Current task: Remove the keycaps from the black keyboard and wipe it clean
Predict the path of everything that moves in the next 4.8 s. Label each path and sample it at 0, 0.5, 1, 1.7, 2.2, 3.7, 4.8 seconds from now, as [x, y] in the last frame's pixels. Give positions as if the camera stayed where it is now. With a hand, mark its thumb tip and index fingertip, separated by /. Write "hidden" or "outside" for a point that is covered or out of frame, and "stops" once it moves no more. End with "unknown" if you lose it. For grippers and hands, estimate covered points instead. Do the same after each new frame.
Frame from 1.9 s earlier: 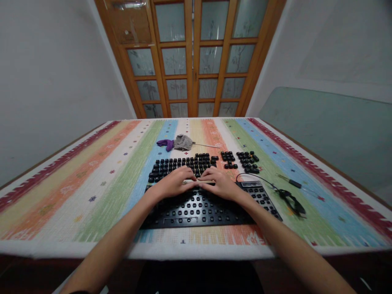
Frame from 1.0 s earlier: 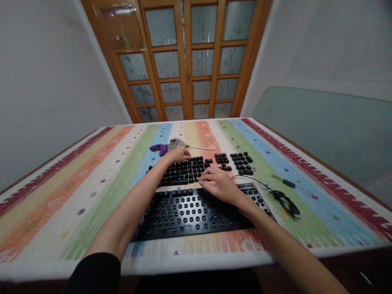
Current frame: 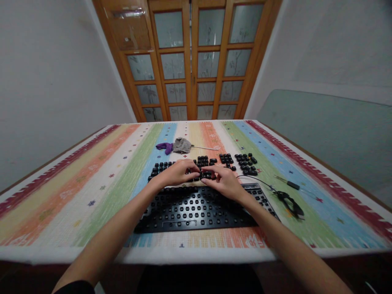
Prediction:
black keycap: [200, 174] [200, 182] [202, 187] stops
left hand: [199, 176]/[200, 176] [199, 186]/[199, 184] [201, 191]/[202, 188] [202, 191]/[203, 189] [202, 191]/[204, 189] [199, 157]/[200, 157] [200, 155]/[200, 156]
right hand: [203, 179]/[201, 170] [203, 184]/[201, 180] [205, 189]/[201, 186] [205, 191]/[200, 189] [204, 191]/[201, 191] [210, 181]/[207, 179] [213, 175]/[210, 172]

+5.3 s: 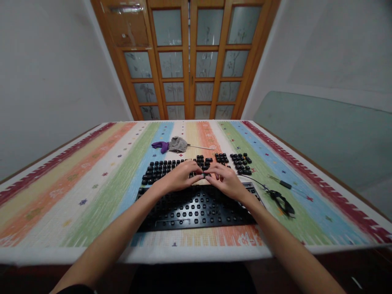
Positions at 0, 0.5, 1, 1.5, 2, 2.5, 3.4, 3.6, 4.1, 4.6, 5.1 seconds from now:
black keycap: [204, 174] [204, 186] stops
black keycap: [198, 157] [198, 157] [198, 157] [198, 157] [198, 157] [198, 157] [199, 154] [203, 160] [207, 180] [208, 185] [208, 187]
left hand: [203, 177]/[203, 178] [203, 188]/[204, 187] [201, 190]/[203, 187] [202, 190]/[204, 188] [201, 190]/[203, 189] [196, 154]/[198, 155] [198, 154]/[197, 155] [202, 162]/[202, 162] [206, 183]/[206, 181] [206, 189]/[206, 187] [206, 189]/[207, 188]
right hand: [206, 177]/[203, 175] [207, 189]/[204, 187] [206, 188]/[203, 186] [205, 189]/[202, 187] [205, 189]/[202, 188] [209, 180]/[206, 180] [213, 174]/[210, 173] [212, 172]/[208, 164] [209, 181]/[207, 180] [210, 188]/[206, 185] [209, 189]/[207, 189]

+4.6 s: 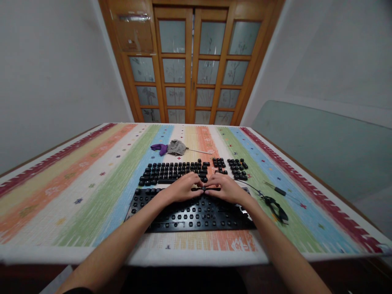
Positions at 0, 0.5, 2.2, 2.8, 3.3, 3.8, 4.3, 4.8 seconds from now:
black keycap: [200, 160] [200, 160] hidden [207, 167] [209, 182] [210, 190] stops
right hand: [206, 191]/[202, 188] [205, 192]/[203, 192] [212, 178]/[210, 181] [212, 176]/[209, 170] [212, 185]/[208, 184] [212, 191]/[209, 192] [211, 191]/[210, 193] [211, 192]/[210, 195]

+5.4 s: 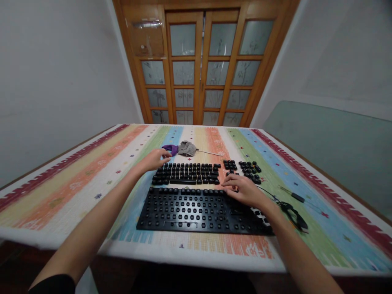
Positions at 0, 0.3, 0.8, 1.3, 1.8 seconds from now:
black keycap: [162, 164] [160, 164] [160, 164] [149, 179] [150, 194]
left hand: [171, 160]/[173, 160] [161, 165]/[163, 165] [160, 165]/[162, 166] [147, 180]/[148, 179] [147, 197]/[148, 197]
right hand: [225, 188]/[221, 190] [226, 186]/[222, 189] [224, 186]/[221, 188] [191, 193]/[185, 193] [155, 197]/[155, 197]

